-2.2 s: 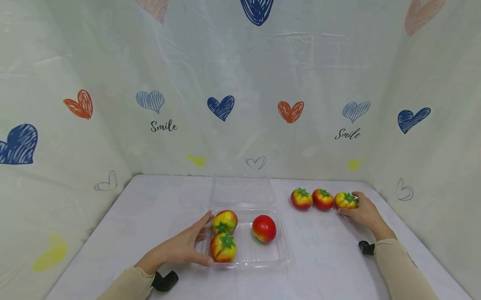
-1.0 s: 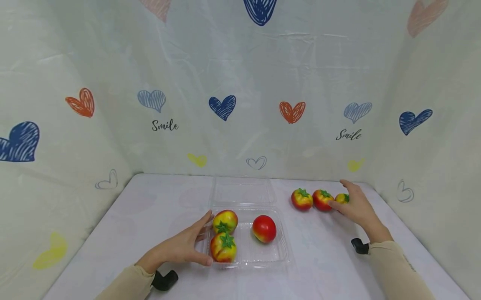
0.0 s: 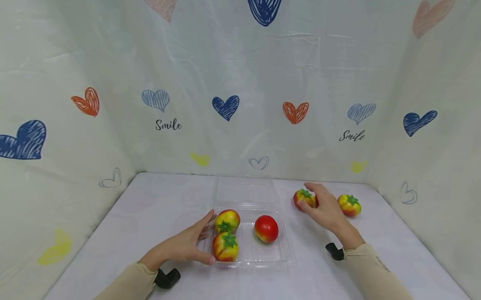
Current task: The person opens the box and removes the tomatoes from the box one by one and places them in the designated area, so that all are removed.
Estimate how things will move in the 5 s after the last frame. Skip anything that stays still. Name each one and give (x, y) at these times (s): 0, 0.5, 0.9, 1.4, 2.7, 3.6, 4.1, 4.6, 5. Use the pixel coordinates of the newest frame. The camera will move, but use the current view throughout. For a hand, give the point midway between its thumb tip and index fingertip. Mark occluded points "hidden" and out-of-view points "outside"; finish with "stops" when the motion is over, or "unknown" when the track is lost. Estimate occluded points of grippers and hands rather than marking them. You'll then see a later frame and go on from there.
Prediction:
right hand: (300, 196) (290, 200) (279, 205) (269, 214) (261, 228) stops

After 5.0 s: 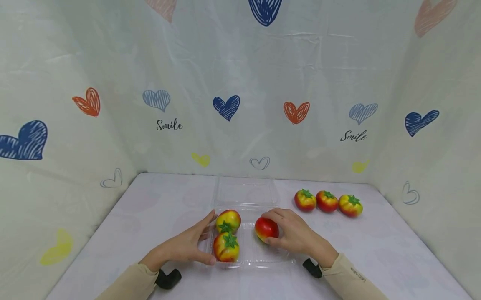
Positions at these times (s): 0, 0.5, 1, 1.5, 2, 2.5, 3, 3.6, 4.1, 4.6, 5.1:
red and yellow tomato: (266, 230) (265, 226) (266, 222) (268, 219) (269, 218) (272, 217) (271, 215) (274, 211) stops
right hand: (262, 232) (261, 229) (261, 224) (264, 221) (267, 218) (268, 218) (267, 216) (269, 212) (273, 207) stops

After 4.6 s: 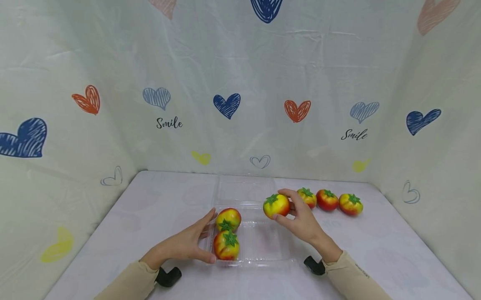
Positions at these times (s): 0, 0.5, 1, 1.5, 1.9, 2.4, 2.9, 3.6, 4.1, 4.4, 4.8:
red and yellow tomato: (277, 207) (273, 208) (273, 208) (274, 207) (276, 206) (285, 204) (298, 202) (311, 204) (314, 208) (314, 209) (312, 212)
right hand: (275, 205) (273, 208) (273, 209) (274, 209) (275, 207) (283, 206) (297, 205) (311, 206) (315, 210) (314, 210) (312, 213)

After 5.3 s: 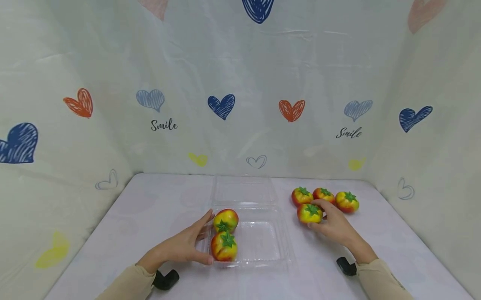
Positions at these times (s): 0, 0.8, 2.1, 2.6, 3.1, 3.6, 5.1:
right hand: (310, 215) (309, 217) (308, 216) (309, 215) (307, 213) (305, 214) (279, 214)

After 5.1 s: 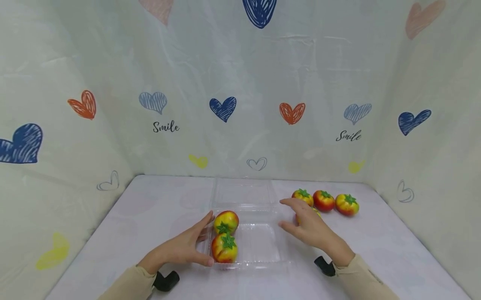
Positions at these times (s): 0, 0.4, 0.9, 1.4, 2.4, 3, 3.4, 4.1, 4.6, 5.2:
right hand: (279, 216) (267, 214) (250, 214) (236, 216) (222, 222) (222, 225) stops

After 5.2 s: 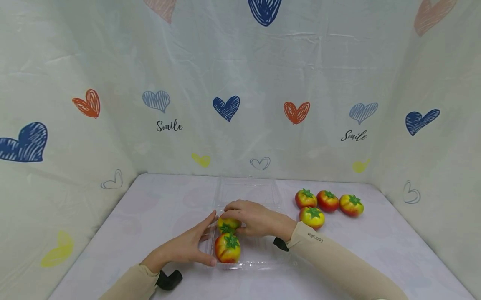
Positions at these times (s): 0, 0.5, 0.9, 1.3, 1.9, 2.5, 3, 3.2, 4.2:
red and yellow tomato: (229, 223) (229, 222) (229, 221) (229, 218) (233, 214) (236, 209) (240, 206) (242, 206) (256, 208)
right hand: (225, 229) (225, 228) (225, 226) (226, 223) (229, 218) (233, 212) (238, 209) (240, 210) (255, 212)

